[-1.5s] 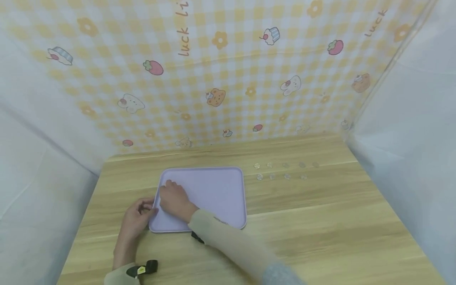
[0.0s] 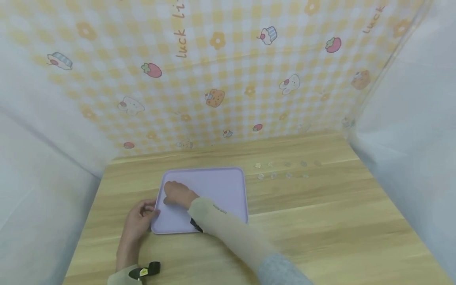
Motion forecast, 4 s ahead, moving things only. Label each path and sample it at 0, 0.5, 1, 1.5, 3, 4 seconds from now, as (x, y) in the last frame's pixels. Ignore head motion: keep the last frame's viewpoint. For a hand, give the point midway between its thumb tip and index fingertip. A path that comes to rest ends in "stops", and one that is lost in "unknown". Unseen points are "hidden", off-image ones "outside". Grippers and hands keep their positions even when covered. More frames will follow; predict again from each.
small translucent button: hidden hidden hidden hidden (177, 187) (238, 170)
right hand: (163, 201) (164, 199) (157, 199) (159, 200) (173, 189) (233, 172)

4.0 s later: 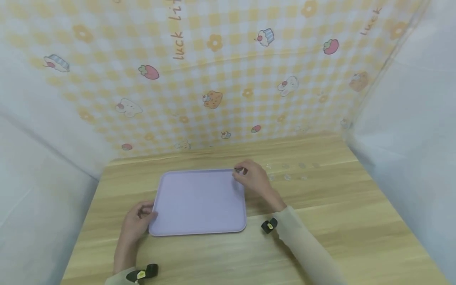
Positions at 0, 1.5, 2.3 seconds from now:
small translucent button: (236, 172) (316, 176) (317, 177)
right hand: (231, 174) (317, 175) (317, 176)

